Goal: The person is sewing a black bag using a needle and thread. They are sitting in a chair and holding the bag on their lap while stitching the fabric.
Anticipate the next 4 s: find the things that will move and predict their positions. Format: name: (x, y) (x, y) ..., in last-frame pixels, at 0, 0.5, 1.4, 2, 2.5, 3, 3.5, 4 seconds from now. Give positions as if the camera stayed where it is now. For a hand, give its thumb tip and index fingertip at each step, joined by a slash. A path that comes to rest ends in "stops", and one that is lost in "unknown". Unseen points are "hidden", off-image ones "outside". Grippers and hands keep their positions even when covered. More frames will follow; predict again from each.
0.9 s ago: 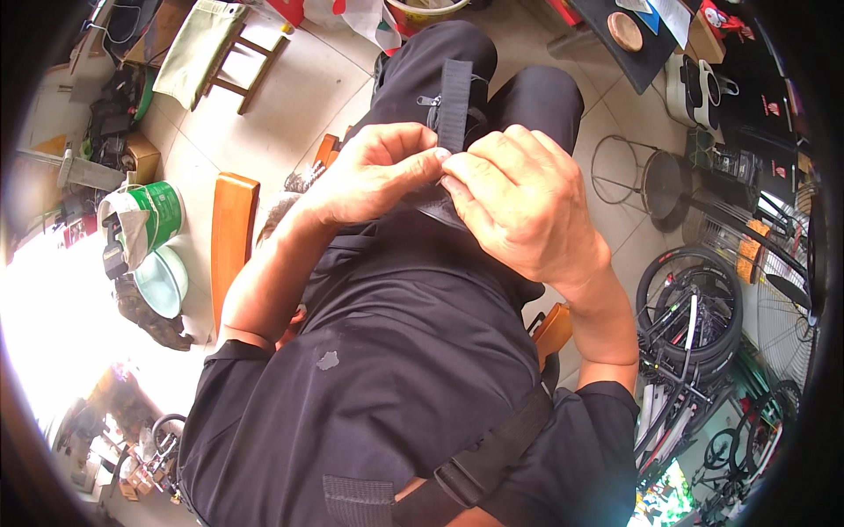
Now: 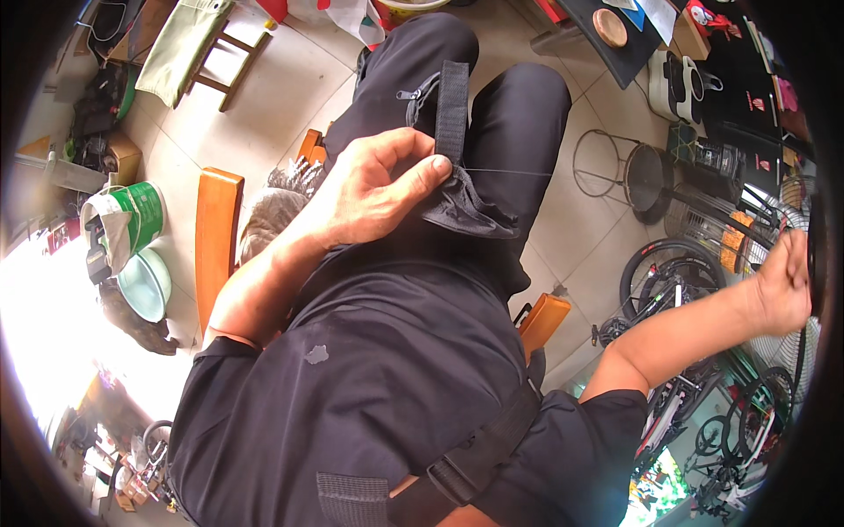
black zippered bag with strap: (455, 178) (448, 166) (451, 152) (454, 136) (450, 140) (452, 145) (455, 153) (461, 159)
sewing needle with thread: (459, 184) (475, 195) (473, 179) (471, 169) (467, 181) (459, 169) (471, 169) hidden
left hand: (447, 165)/(438, 170) (445, 162)/(444, 158) (446, 162)/(436, 160) (441, 174)/(446, 158) (425, 179)/(454, 174) (442, 205)/(464, 197) (445, 214)/(474, 215) (450, 233)/(483, 225)

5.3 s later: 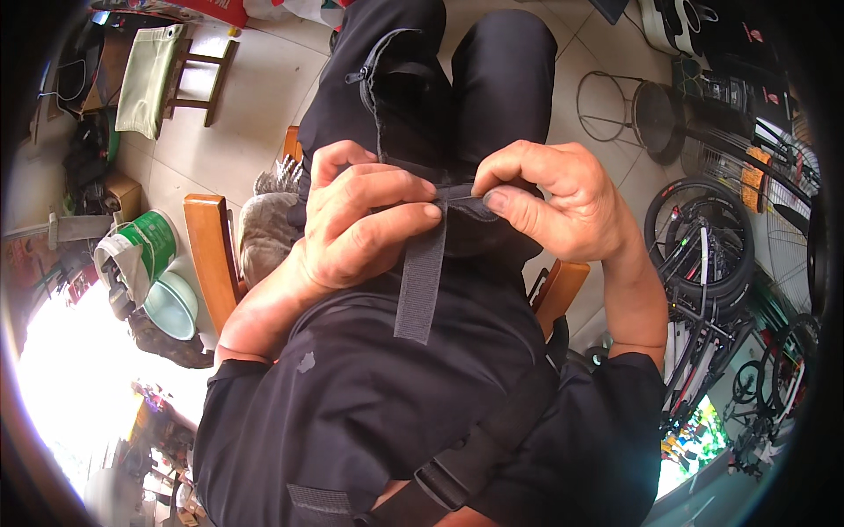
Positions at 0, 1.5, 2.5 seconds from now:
right hand: (494, 196)/(484, 189) (482, 200)/(474, 199) (466, 229)/(463, 227)

